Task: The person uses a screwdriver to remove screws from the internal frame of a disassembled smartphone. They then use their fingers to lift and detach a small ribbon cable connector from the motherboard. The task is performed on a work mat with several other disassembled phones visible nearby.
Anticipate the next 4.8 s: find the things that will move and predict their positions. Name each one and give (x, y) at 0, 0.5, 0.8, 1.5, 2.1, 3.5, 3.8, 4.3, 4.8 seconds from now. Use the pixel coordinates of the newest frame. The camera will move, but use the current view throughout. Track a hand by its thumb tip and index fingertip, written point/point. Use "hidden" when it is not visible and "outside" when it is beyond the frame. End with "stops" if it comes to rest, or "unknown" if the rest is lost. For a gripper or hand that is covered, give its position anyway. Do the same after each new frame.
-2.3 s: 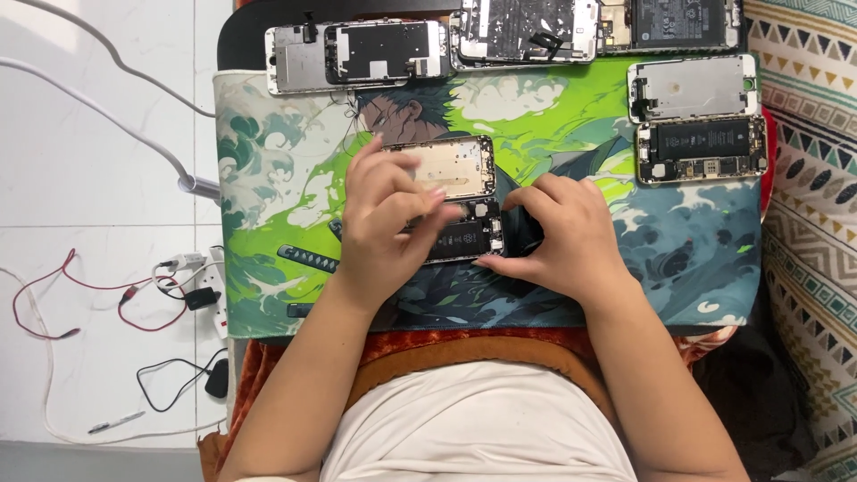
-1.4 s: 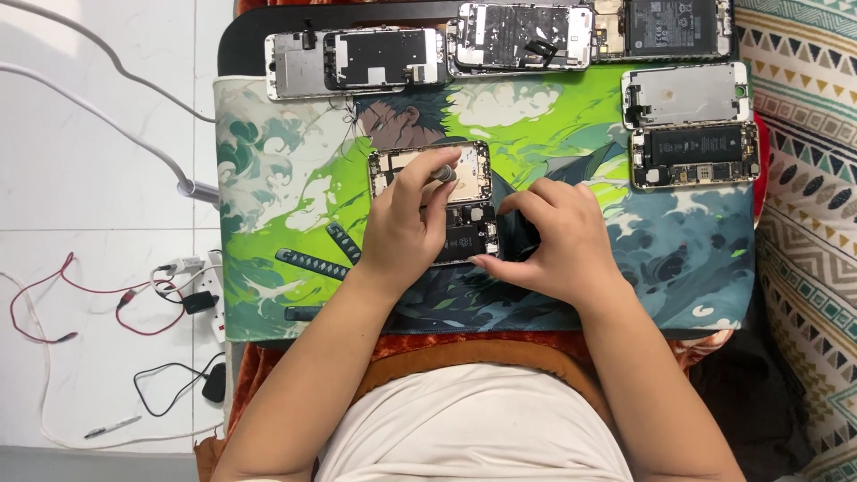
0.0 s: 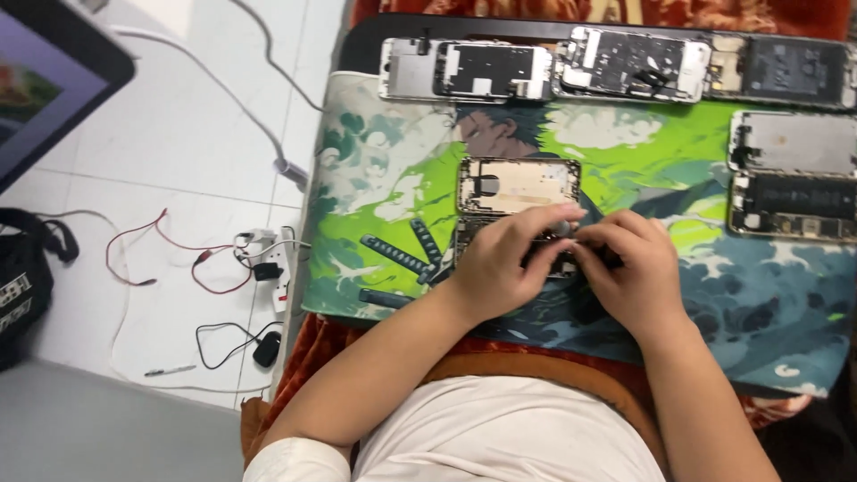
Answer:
small gray precision screwdriver: (558, 230) (552, 212) (514, 194) (557, 235) (560, 258) hidden hidden (535, 222) (508, 174)
left hand: (575, 241)/(573, 204) (560, 224)/(543, 183) (532, 212)/(487, 160) (563, 246)/(569, 208) (563, 269)/(575, 238) (594, 280)/(607, 290) (601, 282)/(598, 292) (550, 229)/(547, 200) (519, 184)/(500, 142)
right hand: (572, 246)/(576, 240) (581, 246)/(592, 221) (579, 241)/(587, 227) (549, 278)/(585, 245) (541, 275)/(591, 251) (563, 265)/(593, 253) (559, 267)/(591, 252) (543, 276)/(591, 251) (547, 265)/(580, 248)

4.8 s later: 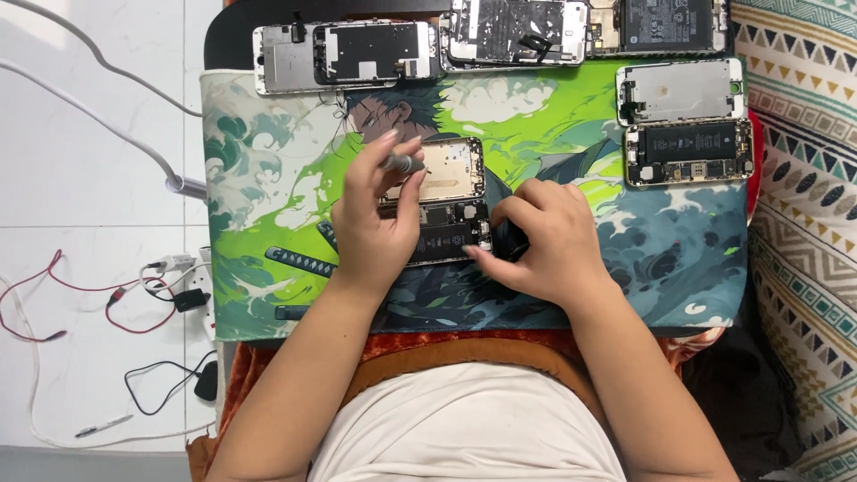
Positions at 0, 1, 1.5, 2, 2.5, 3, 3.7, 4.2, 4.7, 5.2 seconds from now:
small gray precision screwdriver: (406, 163) (439, 199) (436, 199) (437, 199) (436, 199) (482, 219) hidden hidden hidden (412, 154)
left hand: (421, 171)/(389, 133) (462, 215)/(406, 168) (459, 215)/(402, 167) (460, 214)/(406, 170) (459, 215)/(407, 172) (495, 231)/(489, 190) (528, 231)/(526, 223) (521, 224)/(514, 237) (510, 241)/(529, 241) (423, 169)/(393, 119)
right hand: (468, 247)/(496, 225) (487, 218)/(489, 217) (487, 220)/(487, 217) (488, 221)/(488, 218) (481, 232)/(491, 207) (478, 257)/(505, 213) (487, 249)/(503, 214) (480, 247)/(504, 213) (480, 252)/(501, 213) (469, 258)/(497, 218)

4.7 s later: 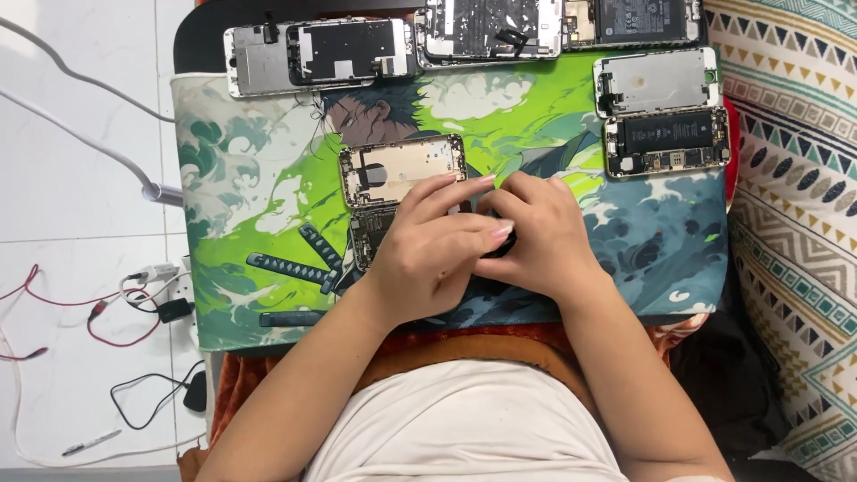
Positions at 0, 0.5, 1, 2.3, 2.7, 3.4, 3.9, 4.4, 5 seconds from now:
small gray precision screwdriver: hidden (388, 155) (393, 134) (451, 184) (449, 186) (452, 194) (463, 202) (476, 212) hidden
left hand: (489, 240)/(508, 240) (400, 170)/(366, 120) (406, 151)/(378, 103) (465, 202)/(441, 156) (460, 202)/(433, 156) (458, 206)/(443, 165) (470, 213)/(473, 173) (493, 222)/(494, 191) (494, 205)/(502, 205)
right hand: (462, 251)/(482, 212) (451, 258)/(477, 216) (453, 251)/(475, 221) (482, 207)/(485, 199) (485, 206)/(486, 200) (470, 241)/(482, 191) (465, 254)/(487, 214) (465, 254)/(487, 218) (465, 248)/(500, 220)

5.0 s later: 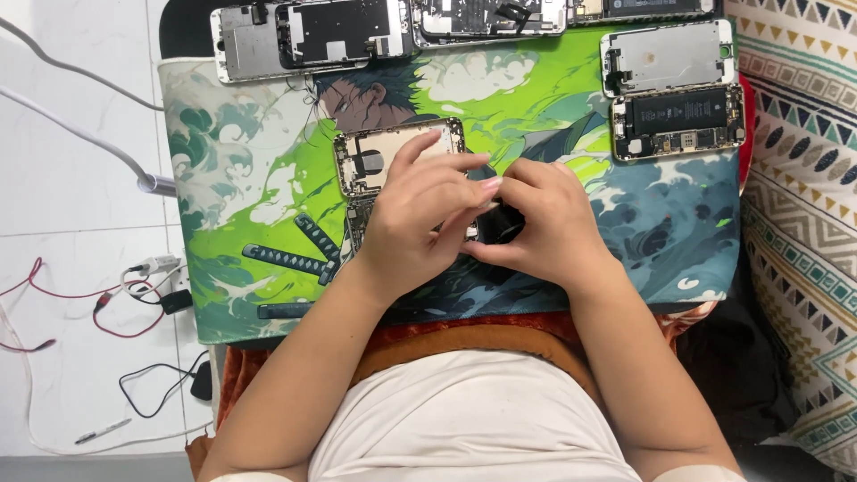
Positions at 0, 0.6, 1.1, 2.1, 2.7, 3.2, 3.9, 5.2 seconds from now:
small gray precision screwdriver: hidden hidden (432, 172) (378, 198) (396, 196) (397, 202) (399, 210) (412, 189)
left hand: (488, 193)/(497, 192) (503, 201)/(497, 204) (444, 185)/(431, 153) (398, 208)/(366, 168) (405, 202)/(400, 169) (393, 225)/(419, 190) (416, 222)/(381, 185) (425, 197)/(416, 166)
right hand: (462, 237)/(498, 209) (462, 238)/(494, 205) (461, 242)/(483, 203) (458, 252)/(480, 209) (459, 248)/(479, 210) (461, 248)/(481, 210) (445, 222)/(448, 204) (479, 207)/(479, 205)

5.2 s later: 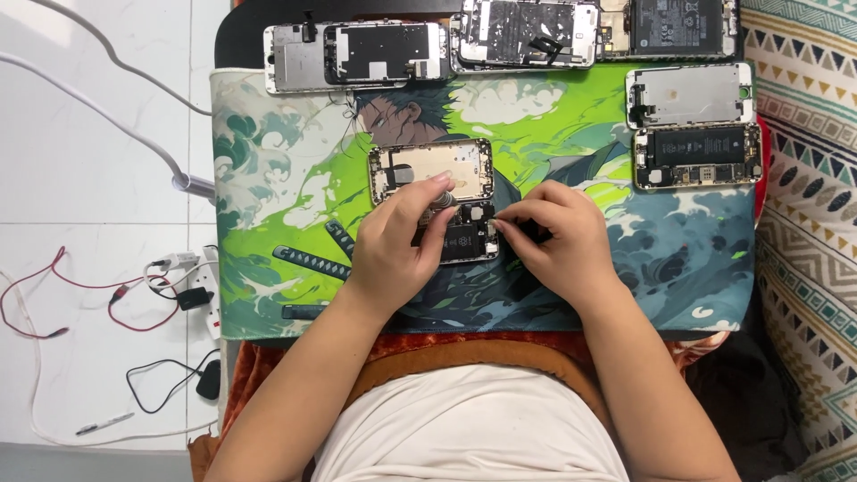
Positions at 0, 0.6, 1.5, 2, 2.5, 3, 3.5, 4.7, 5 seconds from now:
left hand: (454, 207)/(450, 177) (450, 219)/(481, 192) (448, 206)/(433, 175) (453, 214)/(430, 179) (473, 220)/(479, 192) (458, 234)/(492, 209) (477, 234)/(496, 204) (485, 233)/(495, 211) (485, 233)/(500, 213)

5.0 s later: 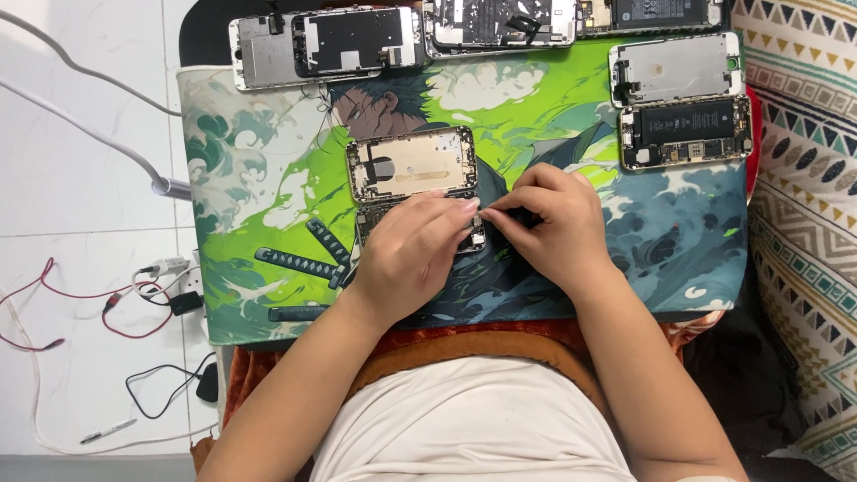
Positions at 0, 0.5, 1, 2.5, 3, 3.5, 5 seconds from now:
small gray precision screwdriver: hidden (444, 235) (459, 219) hidden (454, 220) hidden hidden
left hand: (466, 226)/(478, 204) (457, 255)/(499, 229) (464, 225)/(461, 199) (477, 238)/(498, 216) (464, 230)/(442, 204) (467, 247)/(474, 226) (468, 262)/(512, 254)

